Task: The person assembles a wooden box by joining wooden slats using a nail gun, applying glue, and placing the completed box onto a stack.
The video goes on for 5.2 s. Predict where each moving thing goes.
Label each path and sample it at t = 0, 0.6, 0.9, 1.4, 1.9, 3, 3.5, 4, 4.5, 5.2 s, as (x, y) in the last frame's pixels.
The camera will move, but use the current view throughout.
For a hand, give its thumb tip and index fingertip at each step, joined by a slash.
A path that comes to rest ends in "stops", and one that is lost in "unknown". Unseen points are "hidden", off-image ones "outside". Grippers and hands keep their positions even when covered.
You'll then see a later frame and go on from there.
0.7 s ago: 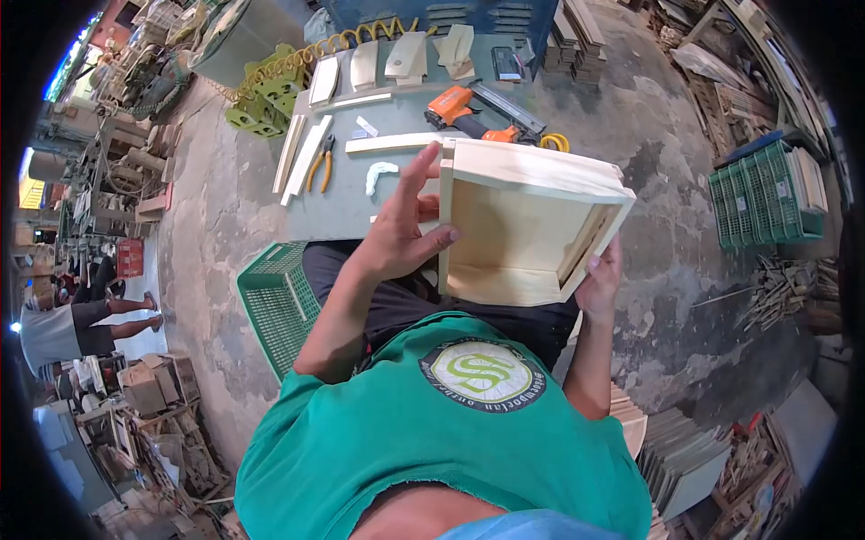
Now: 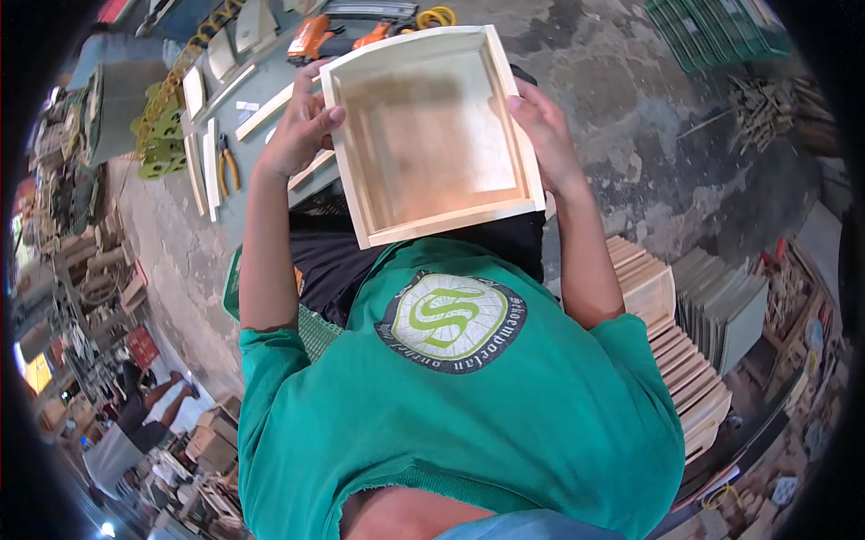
open wooden box: (432, 135) (475, 113) (493, 110) (506, 131) (429, 144) (357, 120) (363, 106) (365, 105) (361, 105) (364, 113)
short thin wooden slat: (311, 169) (311, 169) (311, 169) (326, 157) (280, 138) (262, 189) stops
left hand: (348, 105)/(333, 62) (404, 54)/(414, 38) (414, 54)/(423, 30) (388, 137)/(383, 116) (279, 146)/(276, 144) (319, 155)/(313, 141) (320, 139)/(317, 129) (321, 134)/(319, 130) (319, 135)/(319, 126) (321, 138)/(314, 118)
right hand: (508, 98)/(495, 81) (547, 117)/(544, 87) (567, 127)/(569, 87) (557, 143)/(554, 138) (476, 127)/(481, 127) (388, 20)/(387, 2) (412, 97)/(417, 72) (453, 141)/(436, 102) (403, 62)/(411, 53) (430, 150)/(425, 94)

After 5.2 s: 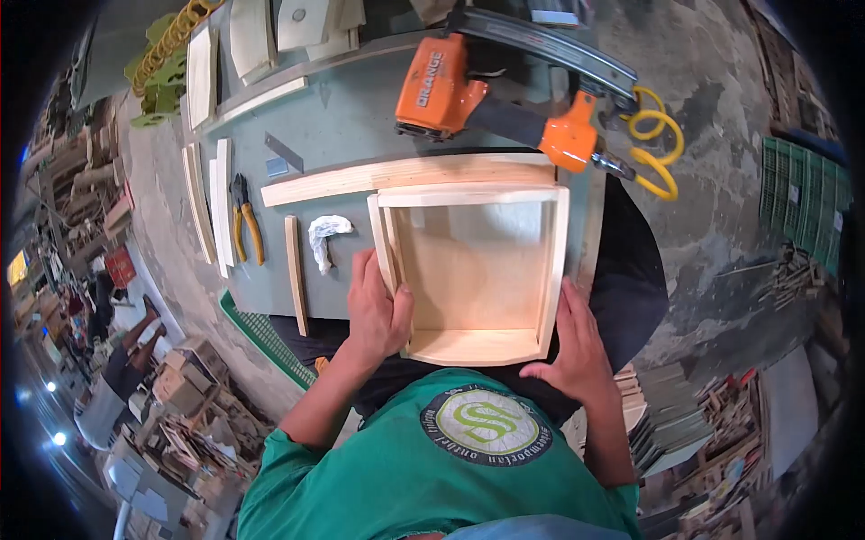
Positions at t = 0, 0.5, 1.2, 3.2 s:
left hand: (402, 288)/(396, 248) (402, 286)/(394, 247) (398, 278)/(395, 258) (379, 393)/(363, 374)
right hand: (525, 359)/(555, 289) (546, 325)/(556, 290) (540, 341)/(560, 297) (657, 346)/(660, 338)

